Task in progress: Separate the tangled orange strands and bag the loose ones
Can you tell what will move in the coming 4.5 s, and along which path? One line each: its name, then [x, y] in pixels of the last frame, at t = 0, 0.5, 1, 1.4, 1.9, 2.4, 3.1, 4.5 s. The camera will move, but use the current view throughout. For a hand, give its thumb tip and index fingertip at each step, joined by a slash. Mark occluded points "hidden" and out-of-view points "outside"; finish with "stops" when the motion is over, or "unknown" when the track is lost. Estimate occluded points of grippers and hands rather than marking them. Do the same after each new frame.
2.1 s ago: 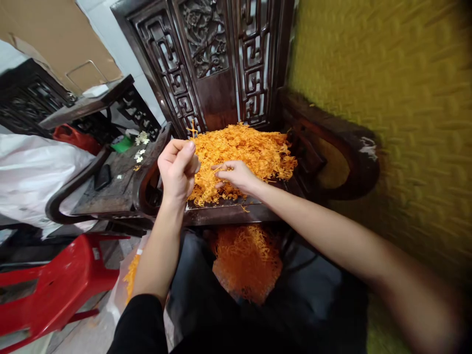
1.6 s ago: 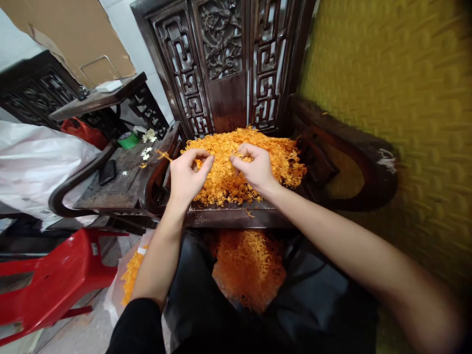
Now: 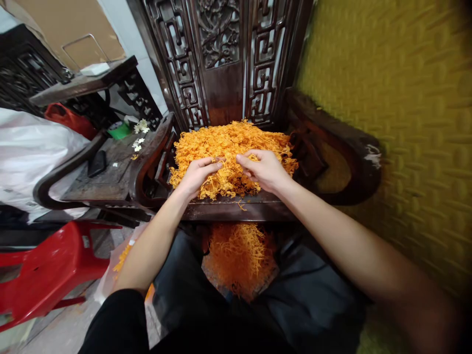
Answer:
orange strand with small flower pieces: [221, 167] [218, 195] [214, 195] [212, 196] [213, 172] [224, 170] [227, 175] [197, 181]
left hand: [225, 166]/[224, 163] [235, 178]/[224, 184] [232, 182]/[217, 187] [228, 184]/[220, 187] [220, 167]/[220, 158] [225, 169]/[223, 164] [221, 177]/[222, 176] [195, 169]/[182, 175]
right hand: [233, 157]/[238, 160] [245, 143]/[246, 147] [223, 174]/[215, 163] [259, 121]/[250, 131] [227, 158]/[223, 154] [227, 170]/[227, 170] [230, 168]/[227, 168] [256, 145]/[264, 146]

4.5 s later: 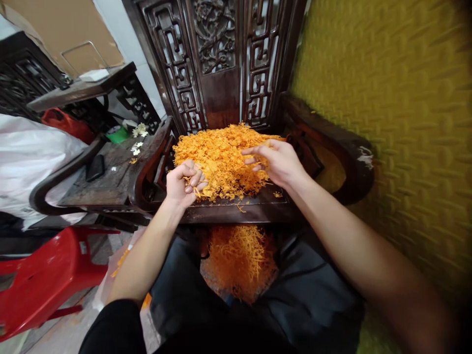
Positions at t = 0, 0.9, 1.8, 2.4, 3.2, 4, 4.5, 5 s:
orange strand with small flower pieces: [196, 184] [219, 170] [205, 186] [184, 179] [182, 179] [221, 193] [222, 189] [227, 186]
left hand: [195, 173]/[182, 178] [205, 167]/[195, 174] [196, 171]/[184, 178] [172, 164]/[163, 176] [175, 159]/[165, 175] [218, 203]/[192, 205] [228, 195]/[211, 201] [231, 191]/[219, 202]
right hand: [253, 148]/[261, 150] [238, 144]/[245, 153] [210, 186]/[213, 187] [241, 165]/[243, 165] [230, 158]/[236, 164] [213, 179]/[216, 187] [229, 171]/[229, 175] [226, 172]/[229, 170]

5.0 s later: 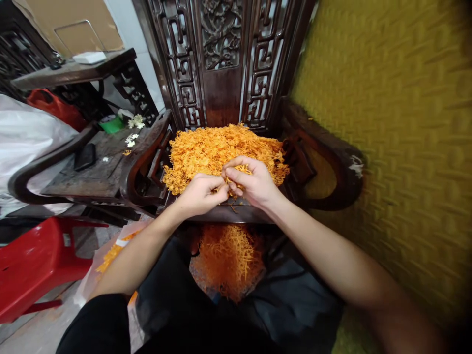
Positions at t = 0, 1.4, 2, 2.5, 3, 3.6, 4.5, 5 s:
orange strand with small flower pieces: [224, 184] [220, 190] [206, 187] [203, 194] [200, 194] [206, 197] [206, 201] [209, 197]
left hand: [227, 189]/[214, 199] [221, 192]/[222, 189] [212, 157]/[210, 168] [203, 151]/[203, 165] [204, 150]/[205, 162] [207, 153]/[214, 163] [215, 163]/[209, 175] [213, 168]/[213, 161]
right hand: [225, 169]/[228, 168] [255, 142]/[260, 149] [214, 174]/[216, 167] [212, 189]/[214, 192] [228, 168]/[227, 165] [204, 182]/[210, 188] [205, 182]/[220, 180] [219, 178]/[216, 175]

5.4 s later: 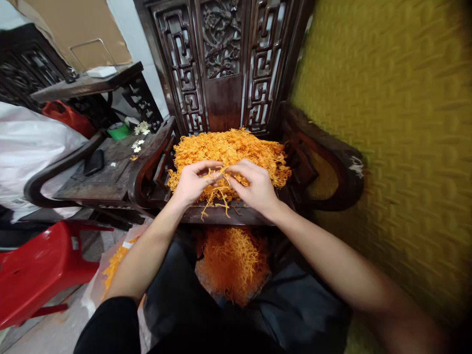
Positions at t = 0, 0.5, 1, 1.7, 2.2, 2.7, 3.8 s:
orange strand with small flower pieces: [218, 192] [218, 179] [219, 202] [220, 197] [237, 193] [206, 212] [215, 204]
left hand: [226, 176]/[221, 164] [227, 172]/[216, 163] [227, 184]/[222, 172] [214, 171]/[215, 156] [232, 182]/[229, 178] [228, 176]/[218, 185] [225, 174]/[220, 179]
right hand: [230, 178]/[225, 173] [223, 171]/[223, 167] [261, 142]/[268, 148] [237, 167]/[242, 176] [237, 165]/[246, 181] [263, 144]/[259, 145] [241, 171]/[241, 174]

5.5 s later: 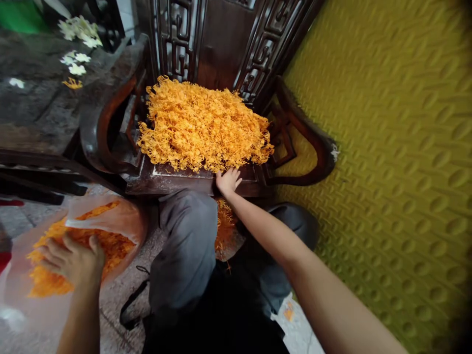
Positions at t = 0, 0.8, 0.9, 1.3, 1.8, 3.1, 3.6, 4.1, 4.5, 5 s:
long orange strand with small flower pieces: hidden hidden hidden hidden hidden hidden hidden hidden [246, 104] [295, 32]
left hand: [105, 241]/[67, 231] [84, 263]/[40, 242] [84, 263]/[40, 242] [231, 183]/[228, 175] [227, 165]/[224, 165] unknown
right hand: [221, 170]/[231, 169] [242, 164]/[243, 165] [243, 162]/[244, 163] [241, 129]/[237, 130] [246, 125]/[240, 125] [223, 185]/[228, 182] [232, 191]/[235, 190] [247, 132]/[240, 126] [248, 104]/[243, 105] unknown

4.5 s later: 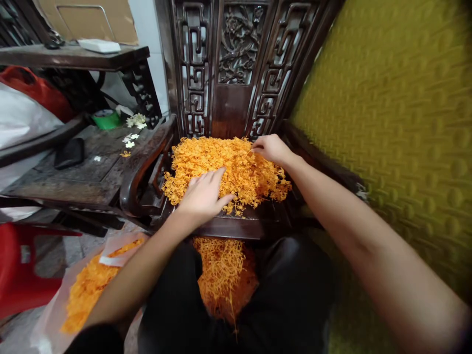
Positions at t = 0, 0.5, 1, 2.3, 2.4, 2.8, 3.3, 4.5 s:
long orange strand with small flower pieces: [252, 150] [274, 107] outside [249, 194] [246, 186] [244, 184] [237, 200] [234, 204]
left hand: [236, 196]/[228, 169] [246, 179]/[231, 160] [250, 158]/[236, 153] [261, 163]/[245, 179] [244, 157]/[240, 170] [242, 179]/[236, 191] [252, 204]/[232, 209] [219, 154]/[223, 165]

